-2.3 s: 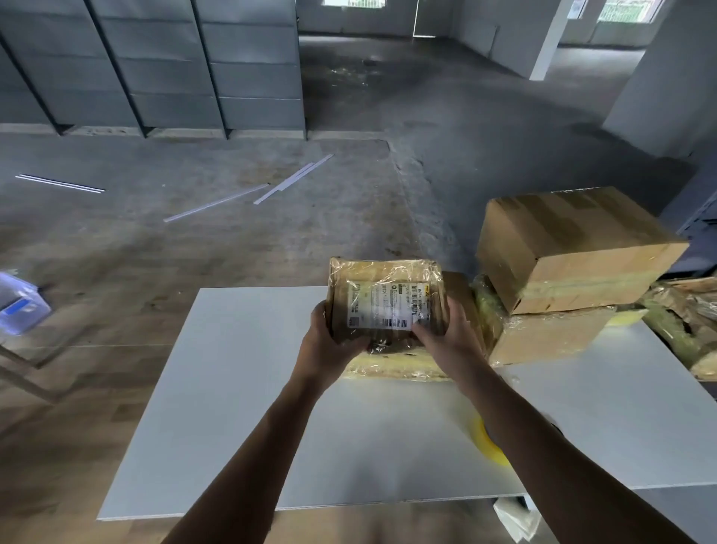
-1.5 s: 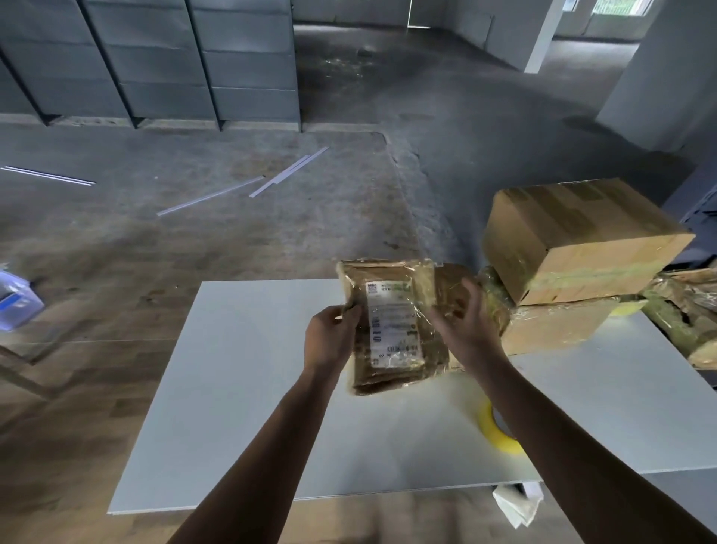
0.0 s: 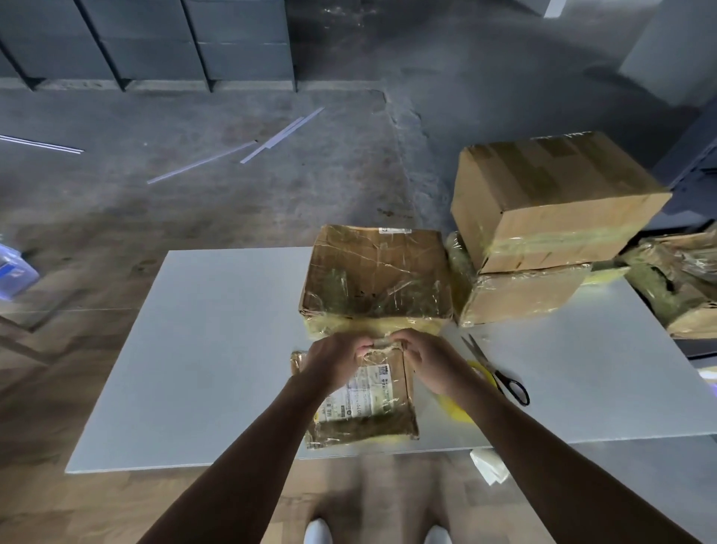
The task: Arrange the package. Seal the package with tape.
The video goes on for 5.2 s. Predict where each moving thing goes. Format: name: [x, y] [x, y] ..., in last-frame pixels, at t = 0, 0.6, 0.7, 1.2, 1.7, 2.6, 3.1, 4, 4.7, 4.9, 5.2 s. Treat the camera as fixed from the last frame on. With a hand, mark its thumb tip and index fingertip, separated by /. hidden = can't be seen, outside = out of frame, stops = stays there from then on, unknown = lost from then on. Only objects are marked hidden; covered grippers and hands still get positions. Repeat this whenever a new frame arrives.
yellow packing tape roll: [462, 399] [462, 399] [462, 399] [448, 360] [438, 326] [388, 330] [384, 337] [373, 352] stops
left hand: [357, 345]/[373, 335] [414, 379]/[426, 362] [425, 378]/[432, 367] [425, 362]/[421, 357] [410, 341]/[414, 343] [340, 351]/[341, 344] [303, 345]/[304, 345] [291, 355]/[277, 367] [304, 356]/[300, 370] [312, 357]/[319, 372] [314, 362]/[331, 369]
right hand: [407, 347]/[393, 337] [485, 378]/[499, 370] [487, 381]/[497, 374] [480, 354]/[490, 350] [465, 319]/[479, 311] [404, 331]/[405, 310] [378, 346]/[367, 311] [366, 348]/[348, 343] [363, 351]/[344, 342] [363, 356]/[344, 342] [364, 358]/[345, 344]

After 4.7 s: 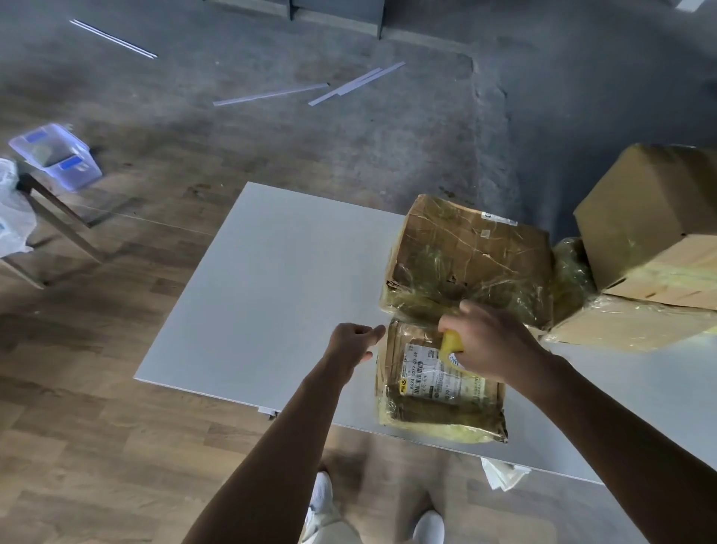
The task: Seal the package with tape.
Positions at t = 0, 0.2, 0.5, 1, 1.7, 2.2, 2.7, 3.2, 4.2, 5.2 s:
small taped cardboard package with shipping label: [439, 384] [439, 384] [439, 384] [439, 384] [455, 391] [467, 390] [457, 393] [458, 393] [466, 395] [454, 386]
yellow packing tape roll: [453, 348] [454, 348] [451, 346] [449, 348] [483, 350] [504, 346] [528, 346] [528, 362] [530, 364] [549, 340]
left hand: [383, 329]/[376, 342] [392, 332]/[396, 350] [390, 337]/[408, 349] [381, 336]/[389, 348] [409, 329]/[385, 335] [444, 332]/[444, 321] [438, 343]/[430, 339] [457, 344]/[453, 327] [505, 347]/[487, 345] [449, 328]/[454, 330]
right hand: [461, 344]/[440, 328] [460, 349]/[440, 328] [460, 351]/[440, 331] [459, 351]/[444, 333] [491, 361]/[462, 320] [516, 356]/[489, 317] [540, 359]/[502, 329] [541, 356]/[503, 332] [544, 360]/[510, 334] [548, 361]/[535, 311]

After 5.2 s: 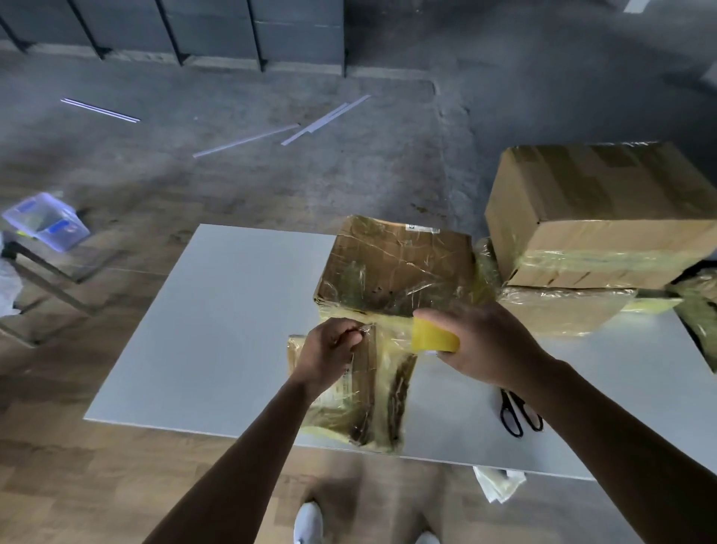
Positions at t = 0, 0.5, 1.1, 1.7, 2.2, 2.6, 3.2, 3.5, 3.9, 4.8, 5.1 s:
small taped cardboard package with shipping label: [355, 388] [358, 394] [374, 370] [363, 373] [353, 382] [352, 382] [355, 390] [354, 389] [354, 393] [353, 408] [346, 404]
yellow packing tape roll: [435, 334] [418, 358] [415, 324] [399, 327] [432, 341] [424, 343] [418, 352] [421, 353] [418, 358] [433, 355] [410, 359]
left hand: [356, 335]/[361, 336] [353, 333]/[362, 335] [340, 323]/[346, 322] [339, 317]/[334, 311] [330, 328]/[333, 325] [327, 333]/[357, 317] [377, 345]/[353, 331] [377, 344]/[379, 319] [379, 346]/[376, 327] [355, 365]/[364, 352] [342, 358]/[352, 342]
right hand: [436, 354]/[416, 309] [406, 358]/[390, 310] [428, 347]/[399, 321] [422, 346]/[386, 305] [446, 360]/[409, 335] [429, 356]/[399, 327] [422, 361]/[395, 329] [423, 361]/[399, 326] [422, 364]/[398, 328] [452, 383]/[411, 348] [431, 386]/[390, 350]

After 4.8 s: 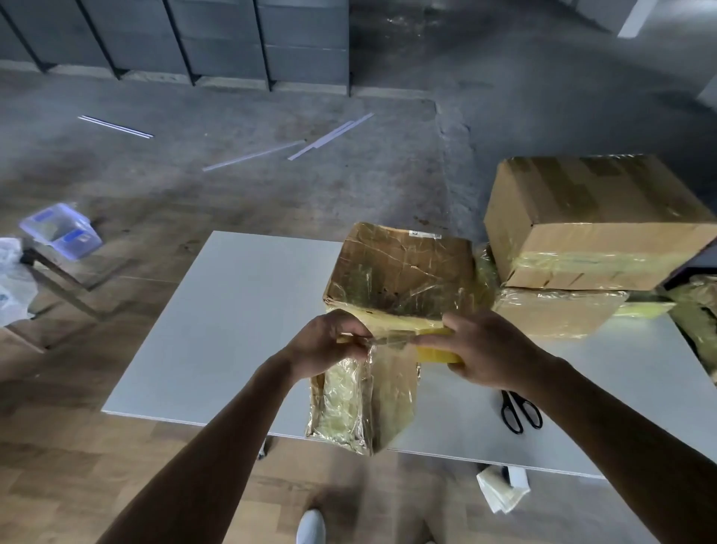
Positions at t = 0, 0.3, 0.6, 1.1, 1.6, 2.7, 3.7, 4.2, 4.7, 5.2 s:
small taped cardboard package with shipping label: [361, 395] [353, 392] [357, 387] [360, 388] [363, 388] [367, 399] [378, 404] stops
yellow packing tape roll: [435, 347] [414, 351] [396, 350] [394, 350] [389, 340] [394, 347] [428, 351] [456, 356] [443, 367] [440, 371]
left hand: [362, 356]/[371, 342] [350, 349]/[359, 334] [351, 342]/[344, 331] [344, 339]/[323, 301] [327, 342]/[319, 312] [327, 347]/[329, 346] [357, 354]/[360, 349] [359, 354]/[357, 337] [380, 363]/[378, 360] [410, 364]/[407, 349]
right hand: [453, 373]/[414, 339] [433, 376]/[395, 342] [414, 369]/[377, 340] [406, 360]/[374, 331] [406, 368]/[375, 332] [413, 363]/[375, 328] [432, 370]/[412, 334] [463, 370]/[432, 341] [445, 365]/[422, 342] [440, 370]/[421, 343]

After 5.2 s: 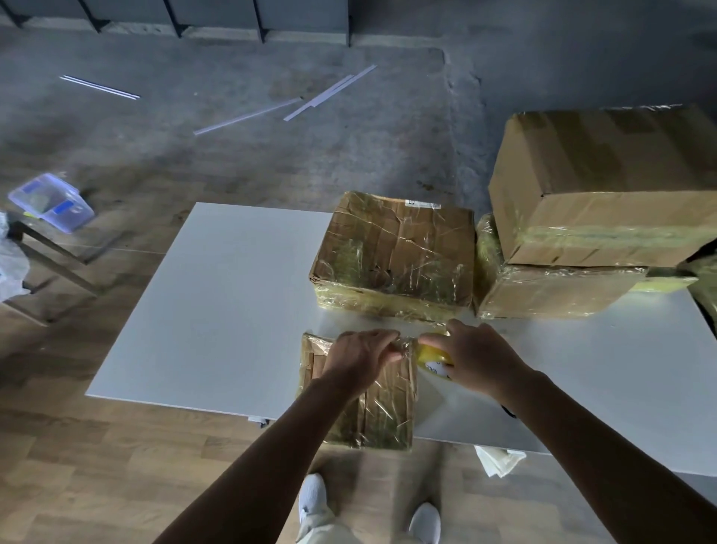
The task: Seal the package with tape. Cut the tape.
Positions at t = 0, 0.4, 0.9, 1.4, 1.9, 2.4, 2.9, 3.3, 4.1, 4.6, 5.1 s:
small taped cardboard package with shipping label: [367, 395] [368, 397] [358, 395] [332, 379] [342, 351] [349, 362] [363, 370] [338, 381] [316, 378] [323, 380] [323, 380]
yellow packing tape roll: [434, 357] [431, 357] [431, 344] [424, 339] [424, 313] [419, 314] [426, 324] [428, 349] [420, 367] [428, 371] [404, 366]
black-handled scissors: [509, 411] [509, 411] [509, 411] [509, 411] [509, 411] [509, 411] [509, 411] [509, 411] [509, 411] [509, 411] [511, 361]
left hand: [401, 349]/[398, 333] [406, 350]/[408, 333] [372, 338]/[382, 329] [333, 322]/[341, 293] [331, 300]/[345, 288] [364, 312]/[367, 294] [383, 319]/[385, 305] [389, 327]/[391, 315] [398, 348]/[395, 330] [434, 408]/[437, 394] [457, 416]/[457, 394]
right hand: [433, 357]/[414, 326] [438, 357]/[417, 329] [444, 370]/[438, 319] [419, 346]/[398, 306] [424, 335]/[396, 290] [423, 334]/[400, 292] [436, 340]/[415, 299] [433, 360]/[422, 322] [435, 374]/[435, 332] [457, 395]/[458, 355] [509, 380]/[506, 362]

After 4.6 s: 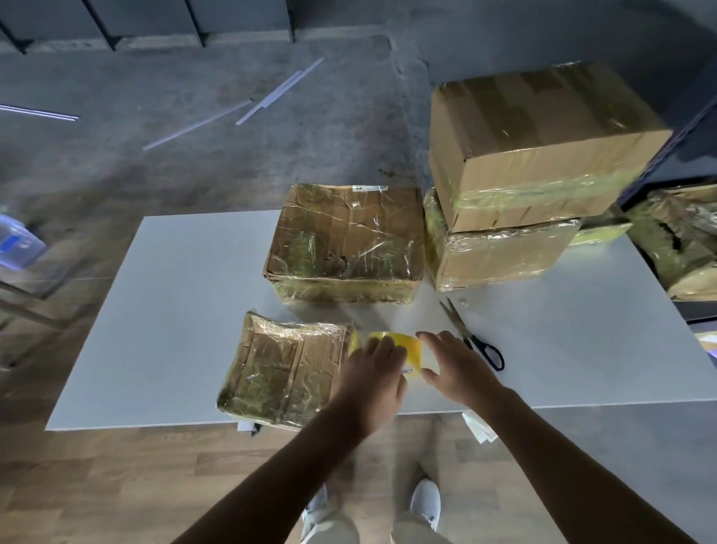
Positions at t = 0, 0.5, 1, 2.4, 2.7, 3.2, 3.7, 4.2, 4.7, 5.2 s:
small taped cardboard package with shipping label: [286, 371] [286, 371] [286, 371] [263, 379] [262, 386] [262, 395] [261, 396] [251, 394] [242, 395] [243, 395]
yellow packing tape roll: [397, 350] [371, 348] stops
black-handled scissors: [470, 338] [465, 324] [471, 339] [326, 425] [293, 429] [294, 418] [293, 417] [287, 412] [277, 407] [277, 396]
left hand: [394, 381]/[396, 368] [422, 386]/[420, 366] [431, 386]/[428, 356] [337, 369]/[336, 312] [331, 366]/[326, 313] [326, 364]/[321, 315] [324, 360]/[320, 315] [316, 358]/[313, 312] [306, 361]/[307, 313] [304, 357]/[305, 308]
right hand: [420, 366]/[417, 329] [470, 345]/[467, 329] [469, 353]/[477, 349] [356, 383]/[354, 408] [331, 385]/[329, 412] [327, 385]/[319, 410] [317, 388]/[313, 399] [309, 394]/[312, 410] [305, 396]/[313, 409] [307, 386]/[311, 399]

